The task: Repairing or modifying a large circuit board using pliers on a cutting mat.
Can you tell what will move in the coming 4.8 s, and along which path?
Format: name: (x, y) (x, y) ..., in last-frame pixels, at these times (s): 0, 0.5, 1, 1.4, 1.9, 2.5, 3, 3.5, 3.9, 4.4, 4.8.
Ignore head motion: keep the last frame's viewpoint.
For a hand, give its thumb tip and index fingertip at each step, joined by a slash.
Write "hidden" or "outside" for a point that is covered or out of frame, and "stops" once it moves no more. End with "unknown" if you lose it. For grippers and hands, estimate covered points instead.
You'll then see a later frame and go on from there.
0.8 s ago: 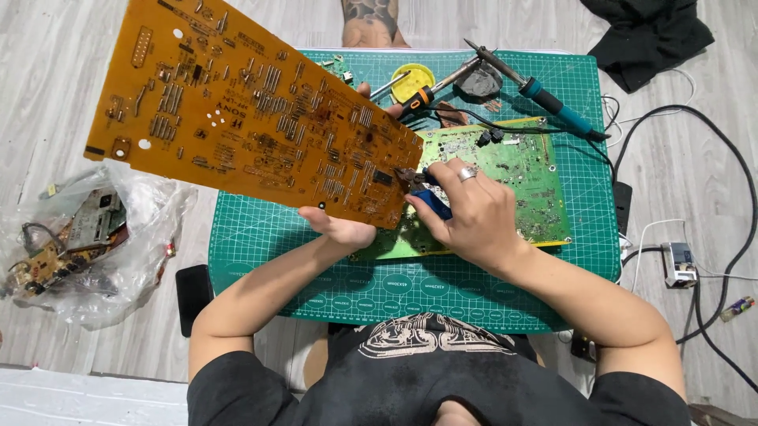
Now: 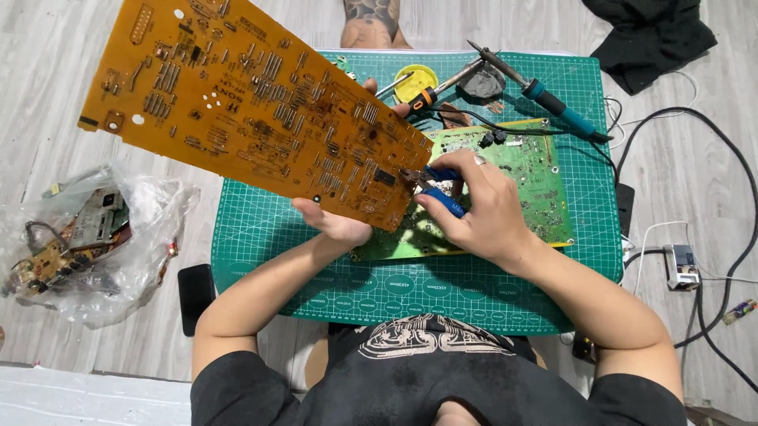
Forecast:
large orange circuit board: (251, 99) (251, 102) (258, 97) (258, 93) (266, 87) (254, 98) (250, 96) (258, 73) (248, 90) (251, 95) (247, 85)
left hand: (299, 200)/(333, 98) (302, 203)/(338, 96) (305, 198)/(338, 97) (305, 194)/(341, 96) (302, 191)/(345, 93) (306, 201)/(347, 97) (300, 203)/(347, 99) (278, 168)/(332, 84) (298, 195)/(339, 97) (303, 200)/(346, 97) (285, 190)/(334, 94)
right hand: (422, 197)/(437, 165) (414, 191)/(437, 163) (415, 191)/(439, 165) (419, 191)/(438, 161) (421, 196)/(440, 167) (416, 190)/(438, 166) (426, 201)/(425, 182) (441, 187)/(437, 178) (417, 192)/(439, 167) (419, 199)/(437, 171) (441, 184)/(430, 185)

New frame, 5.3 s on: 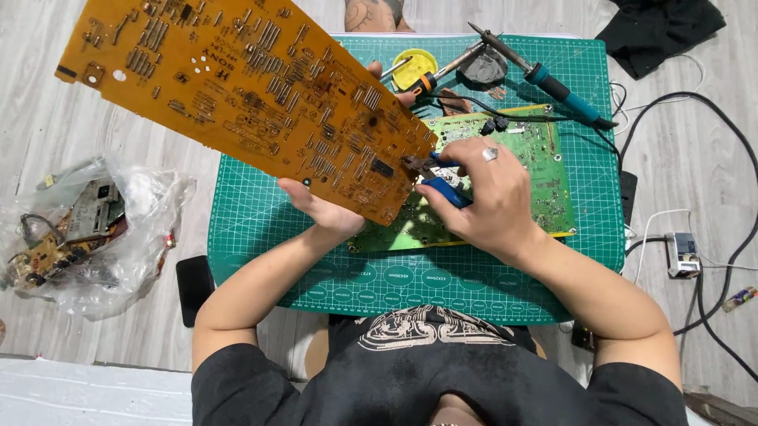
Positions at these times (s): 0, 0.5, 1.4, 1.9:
large orange circuit board: (242, 73) (246, 77) (238, 76) (245, 93)
left hand: (285, 180)/(327, 84) (290, 186)/(335, 85) (286, 185)/(329, 84) (296, 198)/(342, 87)

